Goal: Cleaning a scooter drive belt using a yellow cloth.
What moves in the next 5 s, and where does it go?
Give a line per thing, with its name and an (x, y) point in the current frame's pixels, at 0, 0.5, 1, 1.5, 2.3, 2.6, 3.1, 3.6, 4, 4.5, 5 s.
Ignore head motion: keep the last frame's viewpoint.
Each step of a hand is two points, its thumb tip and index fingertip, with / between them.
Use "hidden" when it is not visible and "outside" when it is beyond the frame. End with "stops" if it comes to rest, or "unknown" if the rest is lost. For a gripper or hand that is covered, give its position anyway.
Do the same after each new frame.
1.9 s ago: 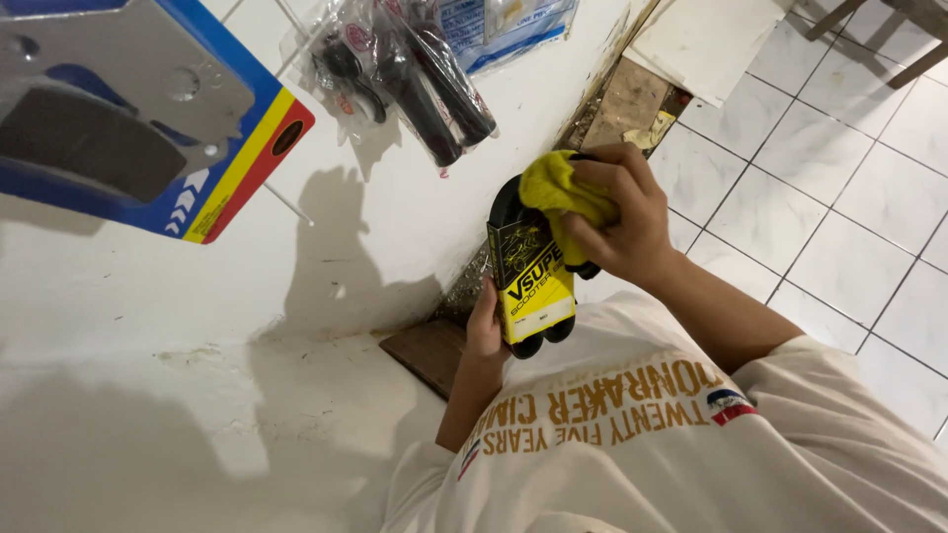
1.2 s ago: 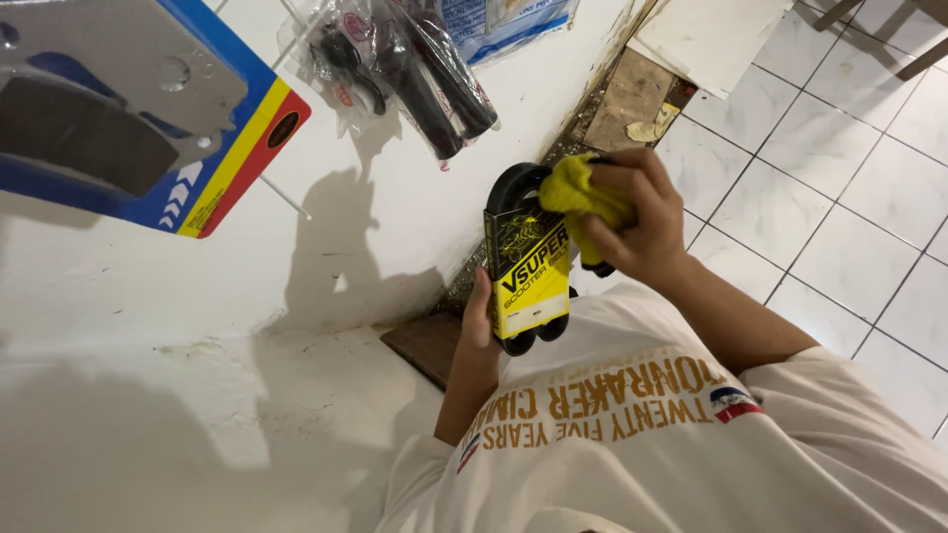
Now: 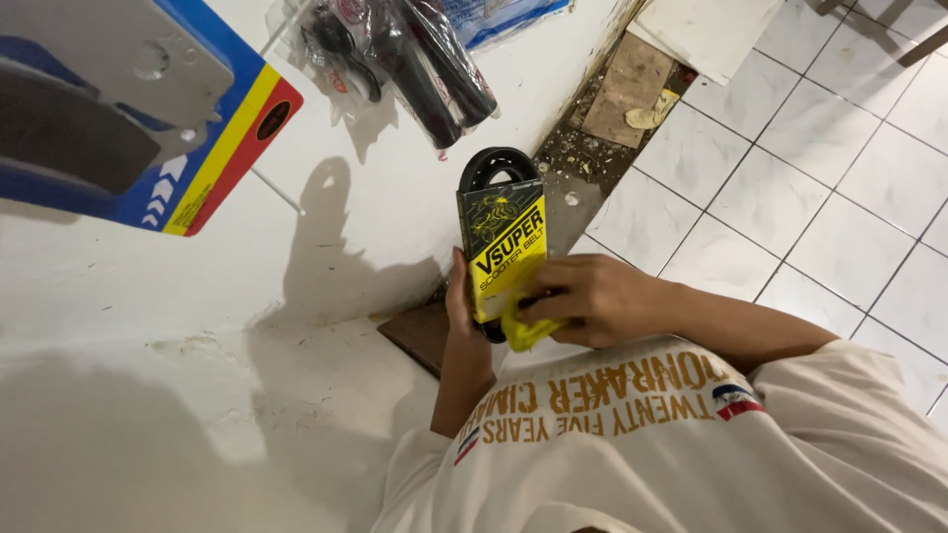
black scooter drive belt in yellow-black sleeve: (502, 244) (515, 244) (522, 242) (523, 241) (536, 259) (532, 250) (530, 252) (528, 248) (527, 250) (533, 251) (533, 257)
yellow cleaning cloth: (530, 314) (521, 306) (522, 309) (525, 306) (565, 190) (534, 259) (573, 183) (534, 244) (535, 244) (535, 229) (560, 192)
left hand: (454, 253)/(495, 236) (465, 249)/(509, 238) (471, 248)/(526, 244) (472, 248)/(527, 234) (495, 258)/(534, 252) (490, 265)/(524, 253) (486, 267)/(523, 256) stops
right hand: (550, 322)/(527, 302) (540, 327)/(517, 299) (540, 326)/(515, 301) (544, 325)/(520, 293) (570, 205)/(576, 168) (548, 276)/(539, 236) (577, 201)/(589, 152) (549, 271)/(540, 226) (553, 270)/(544, 226) (548, 252)/(546, 208) (568, 212)/(576, 166)

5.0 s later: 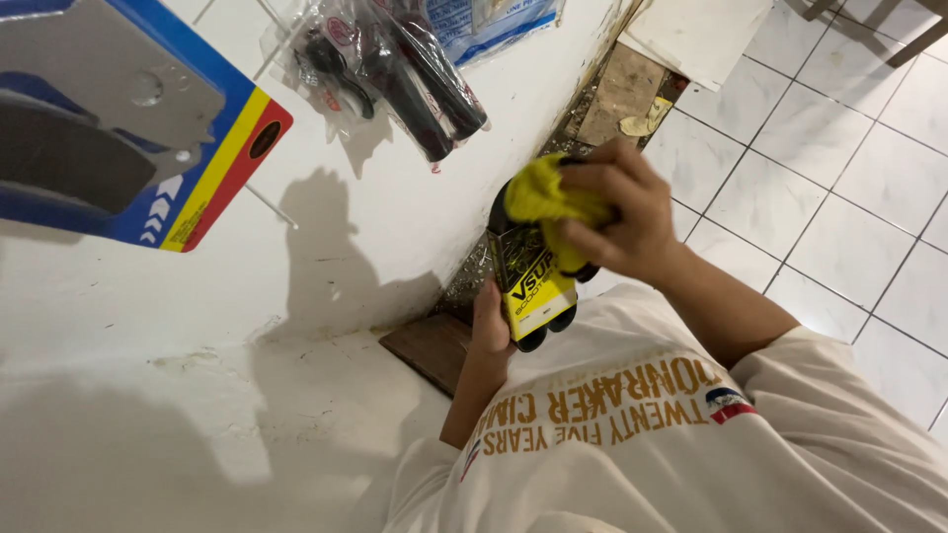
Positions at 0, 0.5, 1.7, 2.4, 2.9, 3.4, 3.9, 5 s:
black scooter drive belt in yellow-black sleeve: (533, 266) (531, 265) (511, 256) (515, 241) (529, 232) (535, 227) (533, 224) (539, 229)
yellow cleaning cloth: (554, 203) (564, 200) (488, 235) (538, 157) (573, 137) (538, 194) (530, 256) (552, 191)
left hand: (485, 282)/(516, 264) (483, 285)/(517, 269) (468, 275)/(496, 251) (482, 274)/(509, 239) (497, 271)/(513, 225) (500, 268)/(515, 226) (500, 264)/(521, 230) (512, 267)/(523, 234)
right hand: (562, 222)/(568, 176) (571, 216)/(579, 175) (506, 257)/(496, 209) (549, 177)/(550, 126) (577, 151)/(585, 105) (553, 213)/(551, 164) (550, 274)/(533, 232) (570, 217)/(569, 169)

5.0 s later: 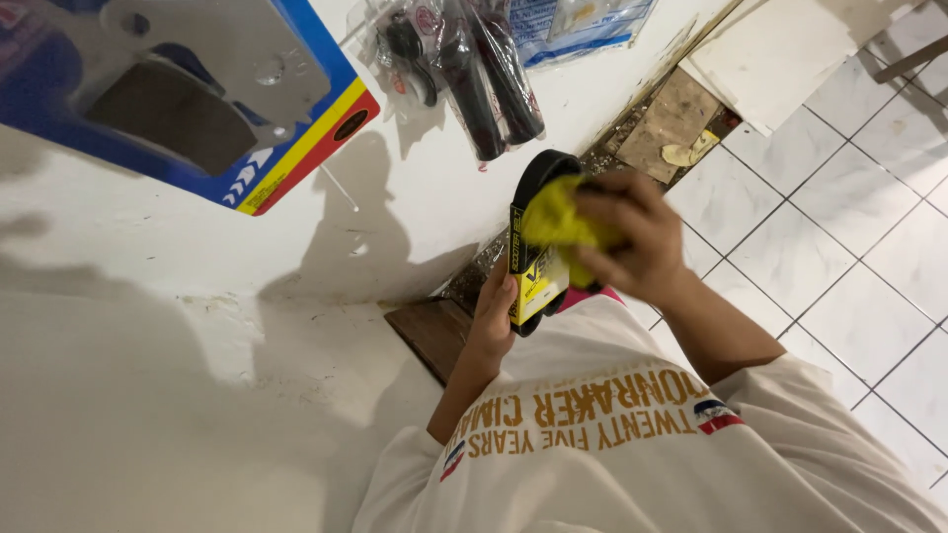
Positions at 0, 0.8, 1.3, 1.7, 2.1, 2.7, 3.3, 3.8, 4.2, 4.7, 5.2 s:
black scooter drive belt in yellow-black sleeve: (542, 247) (541, 248) (515, 244) (536, 250) (514, 246) (522, 248) (531, 249) (524, 248) (528, 247) (513, 249) (526, 248)
yellow cleaning cloth: (563, 221) (602, 181) (595, 209) (552, 227) (588, 218) (593, 187) (570, 203) (599, 183) (577, 189) (593, 193) (584, 179)
left hand: (510, 279)/(527, 248) (500, 278)/(527, 254) (468, 275)/(503, 249) (492, 279)/(522, 251) (469, 278)/(502, 250) (475, 283)/(508, 250) (493, 282)/(520, 249) (481, 283)/(510, 251) (491, 280)/(514, 247) (467, 286)/(500, 252) (483, 281)/(514, 249)
right hand: (574, 248)/(583, 203) (602, 197)/(623, 152) (596, 229)/(606, 183) (559, 259)/(567, 212) (588, 236)/(605, 197) (591, 210)/(612, 160) (575, 223)/(590, 176) (600, 199)/(623, 155) (576, 207)/(593, 159) (594, 210)/(611, 167) (584, 197)/(601, 147)

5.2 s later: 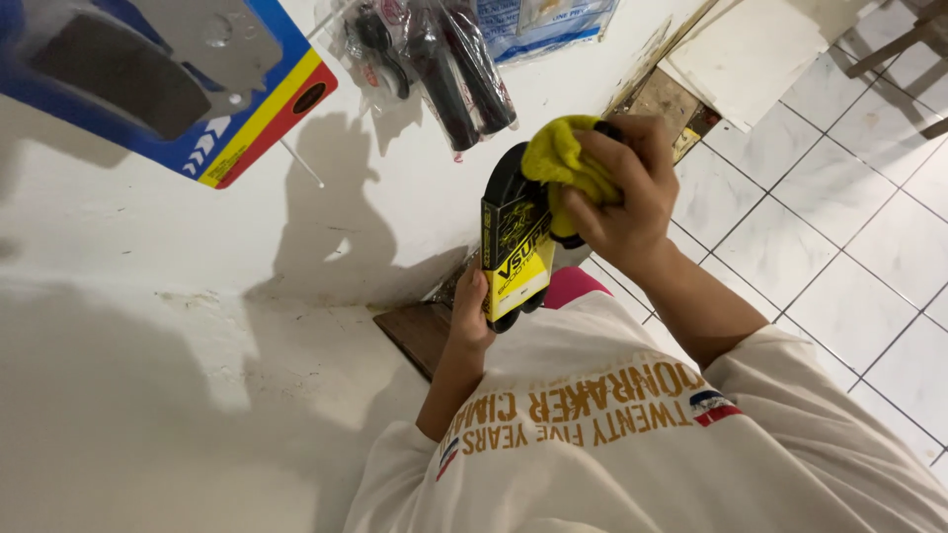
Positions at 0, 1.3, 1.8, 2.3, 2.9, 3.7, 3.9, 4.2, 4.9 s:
yellow cleaning cloth: (567, 166) (575, 196) (559, 180) (581, 177) (563, 171) (533, 214) (566, 177) (571, 204) (567, 182)
right hand: (569, 184)/(583, 134) (574, 212)/(587, 168) (559, 202)/(572, 152) (585, 188)/(599, 147) (563, 189)/(575, 141) (536, 242)/(543, 193) (568, 195)/(579, 145) (575, 221)/(583, 174) (567, 199)/(577, 150)

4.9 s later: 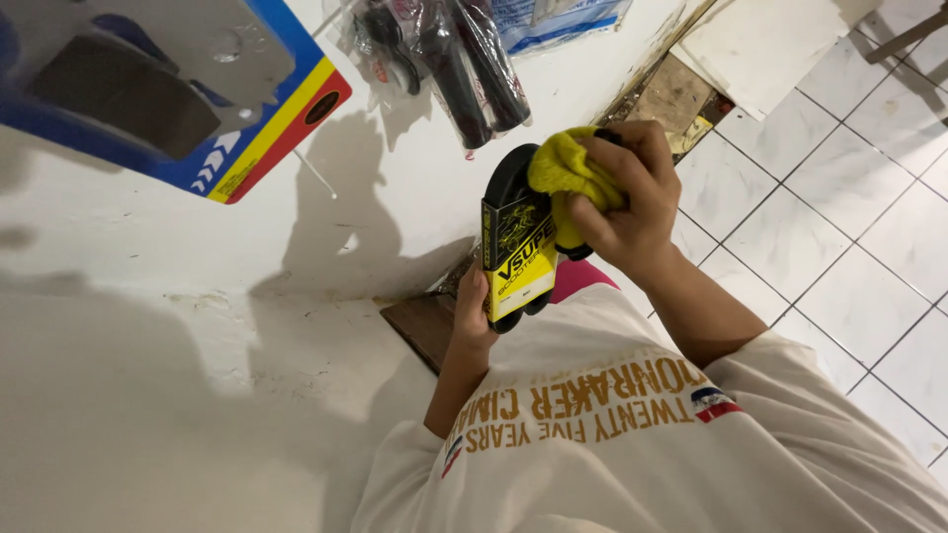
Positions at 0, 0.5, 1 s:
yellow cleaning cloth: (573, 175) (584, 181) (556, 214)
right hand: (574, 192)/(584, 142) (587, 197)/(596, 154) (557, 256)/(554, 206)

